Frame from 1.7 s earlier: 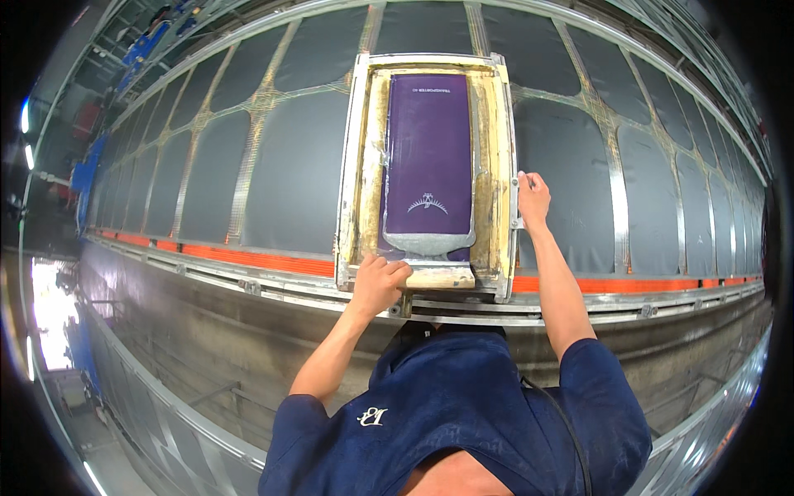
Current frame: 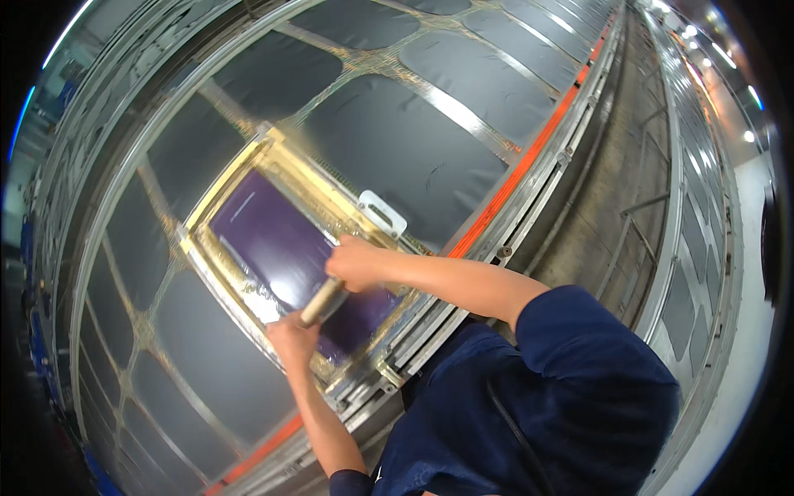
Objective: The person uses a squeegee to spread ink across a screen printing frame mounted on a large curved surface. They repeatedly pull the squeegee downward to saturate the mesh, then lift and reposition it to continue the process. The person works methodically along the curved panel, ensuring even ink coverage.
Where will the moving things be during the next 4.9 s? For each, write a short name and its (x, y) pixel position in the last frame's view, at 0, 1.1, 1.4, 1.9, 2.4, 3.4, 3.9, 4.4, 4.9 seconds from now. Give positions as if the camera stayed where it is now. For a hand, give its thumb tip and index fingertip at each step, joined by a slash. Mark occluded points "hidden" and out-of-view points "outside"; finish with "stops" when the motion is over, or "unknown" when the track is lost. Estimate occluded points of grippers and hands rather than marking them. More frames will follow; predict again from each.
screen printing frame with purple mesh: (301, 260) (301, 260) (301, 260) (301, 260) (295, 251) (223, 350) (221, 351) (212, 349) (212, 349)
wooden-handled squeegee: (323, 299) (225, 177) (237, 188) (354, 307) (357, 307) (280, 430) (181, 301) (208, 342) (222, 346)
left hand: (310, 313)/(300, 303) (221, 198)/(212, 195) (232, 212)/(222, 208) (338, 324)/(332, 318) (341, 331)/(339, 327) (268, 442)/(264, 435) (175, 318)/(170, 312) (199, 357)/(197, 351) (224, 352)/(225, 346)
right hand: (344, 275)/(340, 270) (246, 170)/(243, 160) (260, 184)/(253, 170) (375, 293)/(367, 278) (364, 177)/(372, 175) (264, 294)/(274, 291) (300, 310)/(300, 303) (380, 372)/(381, 360) (408, 347)/(420, 329)

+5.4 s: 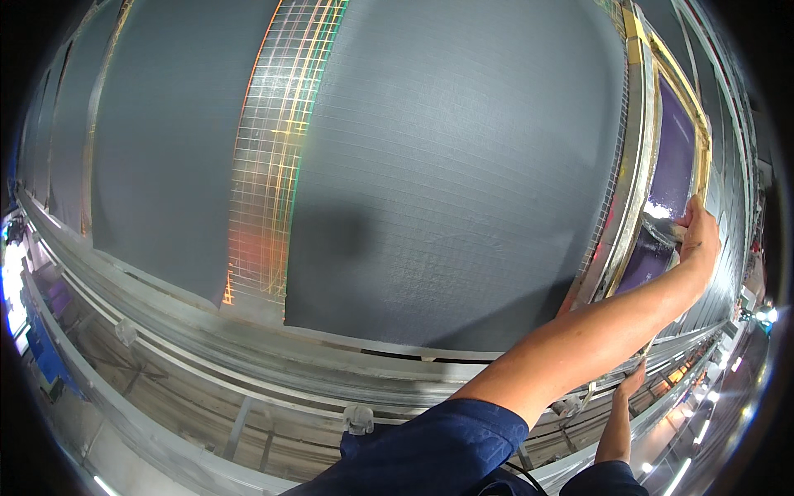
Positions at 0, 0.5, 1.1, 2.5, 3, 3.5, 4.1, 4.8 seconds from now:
wooden-handled squeegee: (676, 231) (679, 231) (675, 225) (674, 223) (672, 234) (673, 213) (681, 89) (621, 321)
left hand: (688, 247)/(689, 240) (684, 238)/(684, 231) (683, 227)/(686, 220) (685, 232)/(686, 213) (669, 231)/(669, 225) (657, 203)/(662, 195) (673, 94)/(669, 71) (614, 319)/(619, 317)
right hand: (644, 362)/(643, 355) (645, 363)/(645, 358) (636, 360)/(643, 354) (645, 355)/(644, 347) (628, 356)/(631, 348) (713, 261)/(720, 236) (686, 113)/(686, 99) (632, 318)/(637, 311)

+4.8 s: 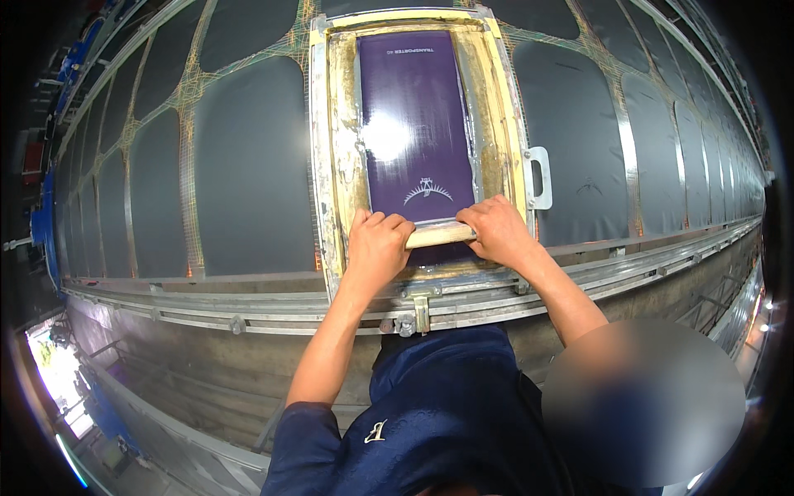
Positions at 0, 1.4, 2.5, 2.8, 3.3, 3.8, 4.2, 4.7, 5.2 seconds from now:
screen printing frame with purple mesh: (418, 143) (418, 143) (362, 144) (265, 161) (275, 164) (283, 164) stops
wooden-handled squeegee: (433, 236) (424, 113) (372, 236) (262, 265) (263, 255) (258, 76) (264, 55) (268, 236) (261, 92)
left hand: (411, 235)/(409, 230) (400, 126)/(397, 113) (336, 251)/(341, 234) (239, 276)/(240, 264) (240, 260)/(242, 246) (236, 89)/(237, 78) (247, 76)/(247, 61) (247, 237)/(247, 230) (241, 112)/(240, 98)
right hand: (468, 230)/(464, 221) (455, 123)/(454, 110) (485, 129)/(491, 136) (368, 136)/(379, 143) (365, 145)/(378, 150) (282, 74)/(290, 45) (285, 63)/(292, 49) (299, 235)/(295, 219) (286, 98)/(292, 84)

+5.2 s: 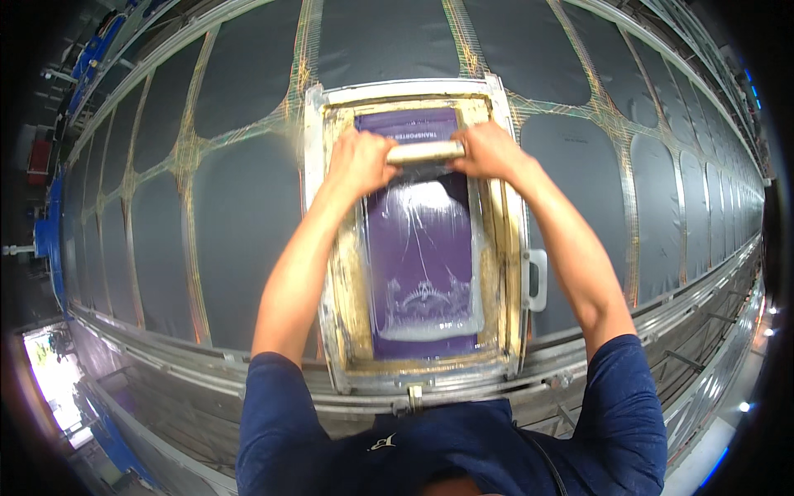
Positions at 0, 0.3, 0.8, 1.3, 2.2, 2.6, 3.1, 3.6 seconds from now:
screen printing frame with purple mesh: (419, 233) (419, 233) (419, 233) (419, 232) (262, 247) (263, 251) (259, 240) (259, 240)
wooden-handled squeegee: (422, 153) (412, 85) (431, 205) (442, 331) (274, 353) (273, 348) (252, 158) (253, 133)
left hand: (394, 172)/(391, 153) (391, 105)/(384, 84) (409, 220)/(406, 204) (407, 338)/(412, 327) (254, 359)/(253, 351) (250, 347)/(252, 339) (231, 172)/(230, 160) (237, 155)/(235, 136)
right hand: (455, 167)/(457, 151) (440, 103)/(445, 89) (463, 218)/(463, 199) (525, 254)/(535, 238) (364, 233)/(374, 233) (362, 239)/(376, 237) (273, 173)/(281, 141) (272, 145)/(280, 123)

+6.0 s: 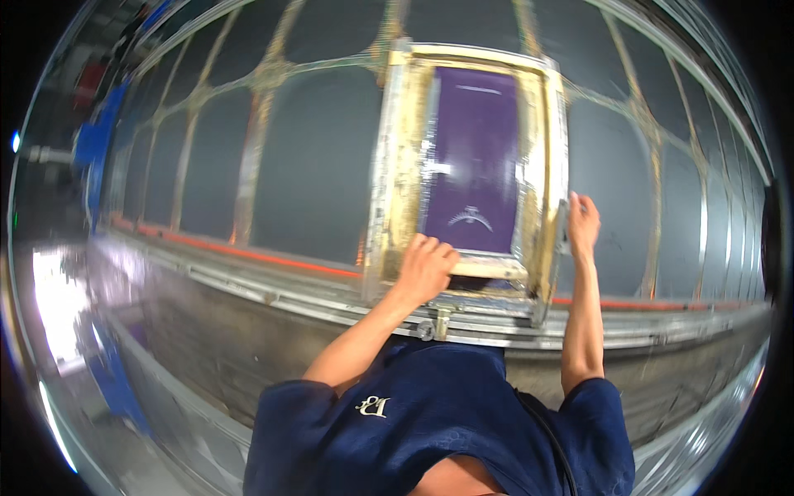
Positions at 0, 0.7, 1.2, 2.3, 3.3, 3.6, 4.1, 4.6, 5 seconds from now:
screen printing frame with purple mesh: (471, 174) (328, 169) (353, 169) (363, 169) (363, 169) (363, 169) (363, 169) (370, 164) (337, 148)
wooden-handled squeegee: (479, 267) (303, 253) (325, 251) (353, 90) (358, 53) (362, 47) (340, 204) (342, 248) (298, 232)
left hand: (441, 271)/(452, 256) (278, 260)/(283, 248) (297, 253)/(303, 237) (333, 103)/(335, 91) (339, 67)/(340, 51) (343, 61)/(344, 47) (320, 208)/(319, 199) (312, 249)/(317, 239) (272, 239)/(279, 230)
right hand: (570, 188)/(572, 193) (422, 173)/(430, 178) (443, 184)/(451, 191) (373, 102)/(382, 87) (379, 67)/(386, 53) (380, 60)/(389, 46) (366, 212)/(368, 200) (456, 163)/(468, 169) (416, 153)/(424, 161)

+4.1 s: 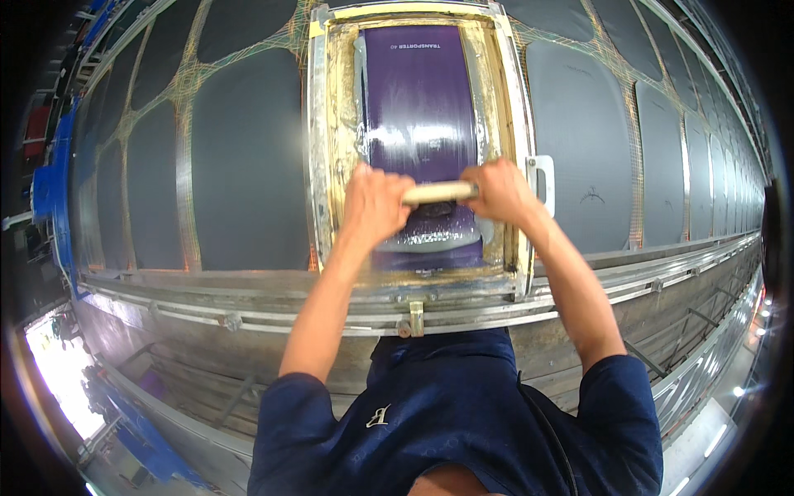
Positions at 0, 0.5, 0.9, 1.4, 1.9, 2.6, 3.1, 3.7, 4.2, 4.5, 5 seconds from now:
screen printing frame with purple mesh: (421, 146) (424, 141) (386, 125) (267, 152) (284, 159) (272, 159) stops
wooden-handled squeegee: (434, 192) (443, 242) (389, 234) (257, 279) (249, 184) (257, 43) (259, 215) (252, 74) (258, 47) (256, 153) (268, 243)
left hand: (410, 200)/(408, 190) (401, 250)/(409, 238) (347, 249)/(357, 235) (238, 289)/(237, 277) (227, 195)/(229, 181) (239, 66)/(238, 53) (242, 222)/(240, 214) (234, 94)/(232, 81) (240, 69)/(240, 56) (239, 170)/(236, 158) (246, 249)/(247, 238)
right hand: (466, 198)/(466, 184) (539, 139)/(545, 144) (506, 130)/(511, 138) (350, 137)/(361, 142) (345, 143)/(362, 140) (272, 52)/(285, 32) (284, 218)/(284, 203) (275, 79)/(280, 64) (277, 56)/(285, 39) (279, 159)/(285, 144) (353, 143)/(368, 134)

